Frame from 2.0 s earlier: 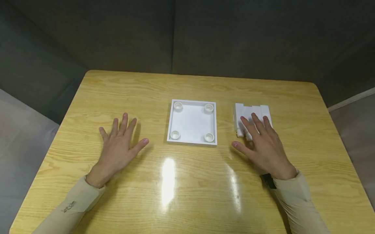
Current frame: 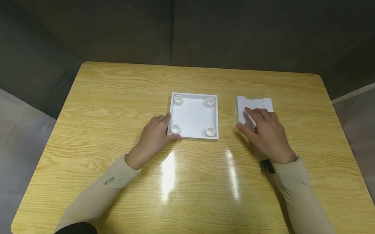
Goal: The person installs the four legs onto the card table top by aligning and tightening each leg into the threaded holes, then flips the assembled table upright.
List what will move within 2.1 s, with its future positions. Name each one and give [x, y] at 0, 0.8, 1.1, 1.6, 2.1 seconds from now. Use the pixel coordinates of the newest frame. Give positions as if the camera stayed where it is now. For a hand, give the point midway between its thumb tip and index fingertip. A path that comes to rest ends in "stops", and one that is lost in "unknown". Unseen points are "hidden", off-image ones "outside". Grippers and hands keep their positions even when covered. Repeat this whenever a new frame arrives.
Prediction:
right hand: [246, 118] [243, 114] [242, 116] [240, 115] [238, 102]

